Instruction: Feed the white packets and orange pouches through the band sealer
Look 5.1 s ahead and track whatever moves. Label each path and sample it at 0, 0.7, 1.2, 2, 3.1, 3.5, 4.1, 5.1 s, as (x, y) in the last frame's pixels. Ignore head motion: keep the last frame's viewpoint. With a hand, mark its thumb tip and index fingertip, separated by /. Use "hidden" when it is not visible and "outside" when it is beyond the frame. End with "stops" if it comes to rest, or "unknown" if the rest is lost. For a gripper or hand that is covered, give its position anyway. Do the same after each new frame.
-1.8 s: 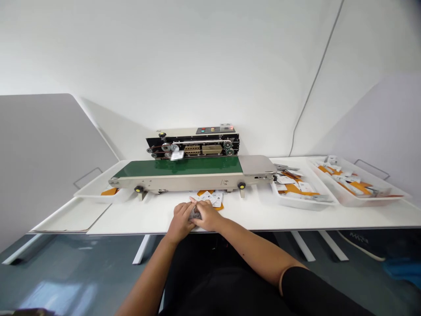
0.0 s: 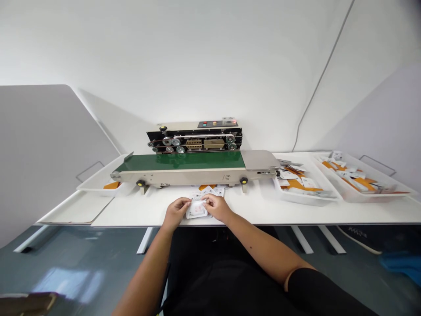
white packet: (198, 208) (199, 214) (245, 138) (233, 146) (199, 149) stops
left hand: (191, 203)/(190, 203) (193, 205)/(189, 205) (190, 202)/(189, 202) (191, 203)/(191, 204) (197, 204)/(197, 201) (202, 209)/(202, 198) (194, 204)/(197, 202) (195, 208)/(195, 194)
right hand: (204, 205)/(201, 202) (206, 212)/(203, 211) (246, 145)/(244, 140) (237, 151)/(237, 147) (198, 213)/(195, 203) (205, 207)/(198, 201) (203, 208)/(197, 199) (205, 202)/(201, 190)

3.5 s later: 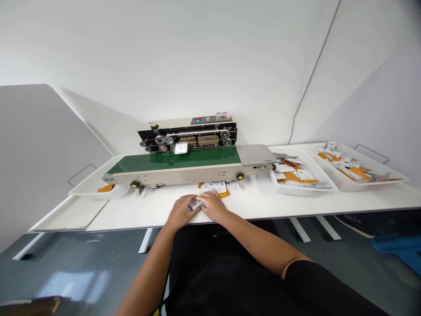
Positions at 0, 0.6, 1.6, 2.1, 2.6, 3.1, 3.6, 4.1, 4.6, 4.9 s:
white packet: (196, 204) (195, 203) (197, 206) (197, 209) (193, 208) (188, 203) (224, 140) (224, 143) (203, 143) (203, 143)
left hand: (198, 207)/(198, 196) (191, 203)/(193, 201) (191, 208)/(190, 193) (194, 210)/(195, 203) (188, 204)/(186, 201) (186, 204)/(183, 206) (190, 208)/(192, 206) (191, 208)/(192, 207) (193, 207)/(193, 199) (196, 207)/(195, 195)
right hand: (202, 206)/(194, 200) (200, 207)/(193, 198) (201, 200)/(196, 188) (197, 207)/(195, 193) (201, 201)/(201, 200) (197, 206)/(194, 205) (235, 145)/(235, 144) (234, 146)/(237, 144) (225, 147)/(226, 144) (202, 204)/(196, 195)

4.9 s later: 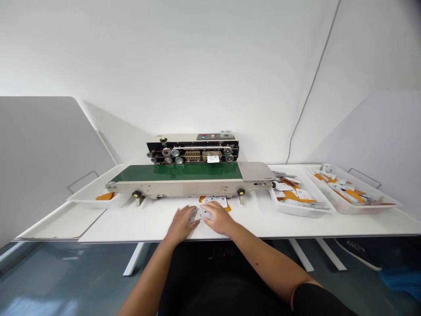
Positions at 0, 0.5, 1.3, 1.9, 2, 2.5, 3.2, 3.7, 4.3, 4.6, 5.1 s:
white packet: (203, 213) (199, 220) (200, 223) (199, 223) (199, 224) (218, 186) (228, 158) (189, 162) stops
white packet: hidden hidden hidden hidden hidden (206, 214) (206, 214) (204, 213) (202, 220) (202, 220) (198, 222)
left hand: (197, 221)/(197, 209) (199, 228)/(198, 211) (196, 226)/(199, 216) (191, 219)/(189, 219) (191, 219)/(188, 220) (191, 219)/(190, 217) (191, 220)/(191, 218) (202, 233)/(204, 214) (200, 227)/(202, 214) (200, 228)/(200, 211) (193, 219)/(192, 216)
right hand: (204, 218)/(199, 208) (202, 228)/(198, 211) (207, 225)/(199, 216) (208, 221)/(205, 214) (208, 222)/(204, 215) (226, 185)/(224, 182) (233, 161)/(234, 160) (205, 212)/(201, 202) (200, 230)/(198, 213) (201, 230)/(196, 209) (201, 229)/(196, 213)

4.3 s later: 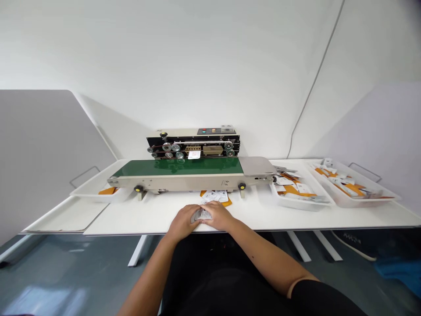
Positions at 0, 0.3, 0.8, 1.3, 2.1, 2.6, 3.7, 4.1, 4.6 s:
white packet: (203, 213) (202, 213) (198, 215) (199, 221) (238, 148) (228, 154) (196, 161) (184, 168) (240, 147)
left hand: (201, 220)/(203, 208) (201, 220)/(201, 204) (194, 212)/(193, 209) (194, 214)/(191, 214) (192, 213)/(192, 210) (193, 214)/(193, 212) (195, 214)/(195, 214) stops
right hand: (201, 223)/(198, 206) (201, 223)/(197, 202) (202, 221)/(196, 207) (205, 218)/(200, 214) (241, 152)/(240, 149) (231, 157)/(232, 155) (186, 178)/(188, 162) (194, 168)/(191, 170) (248, 151)/(249, 147)

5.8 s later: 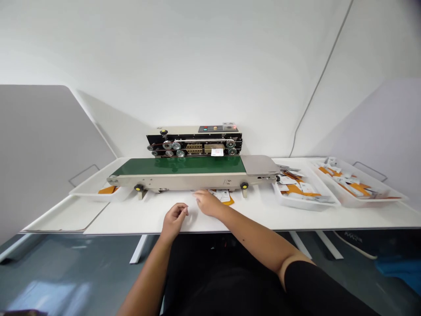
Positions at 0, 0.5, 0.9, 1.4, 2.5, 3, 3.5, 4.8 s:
white packet: (202, 206) (192, 205) (183, 204) (192, 202) (242, 147) (231, 149) (152, 160) (152, 160)
white packet: hidden hidden hidden hidden (211, 198) (211, 198) (209, 200) (237, 152)
left hand: (188, 209)/(188, 209) (185, 207)/(185, 209) (183, 205)/(181, 202) (189, 203)/(184, 196) (187, 207)/(186, 203) (190, 207)/(189, 206) (194, 209)/(193, 208) (196, 213)/(196, 209)
right hand: (199, 199)/(192, 197) (187, 198)/(193, 191) (186, 203)/(185, 202) (184, 199)/(184, 197) (243, 153)/(242, 149) (236, 151)/(236, 147) (209, 208)/(208, 196) (241, 158)/(239, 153)

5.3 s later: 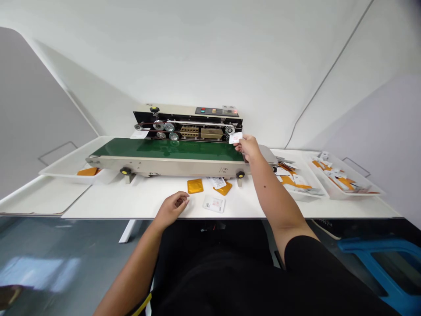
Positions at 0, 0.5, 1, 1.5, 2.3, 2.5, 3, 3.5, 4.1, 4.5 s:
white packet: (236, 138) (160, 127) (160, 127) (160, 127) (160, 127) (160, 127) (160, 127) (160, 127) hidden hidden
white packet: (214, 204) (214, 204) (213, 202) (210, 195) (240, 135) (233, 136) (216, 138) stops
orange pouch: (195, 186) (195, 186) (195, 186) (195, 186) (195, 186) (195, 186) (197, 190) (209, 190) (211, 191) (215, 188)
left hand: (188, 200)/(188, 198) (190, 202)/(190, 200) (201, 205)/(204, 194) (210, 207)/(210, 192) (207, 186)/(209, 189) (208, 189)/(209, 195) (196, 191)/(200, 181) (206, 185)/(210, 183) (205, 185)/(207, 179) (206, 185)/(209, 176)
right hand: (238, 142)/(235, 138) (226, 171)/(227, 181) (214, 216)/(216, 213) (217, 203)/(211, 201) (245, 136)/(245, 137) (237, 137)/(237, 138) (223, 185)/(216, 184) (218, 186)/(212, 174) (217, 185)/(214, 177) (222, 179)/(219, 175)

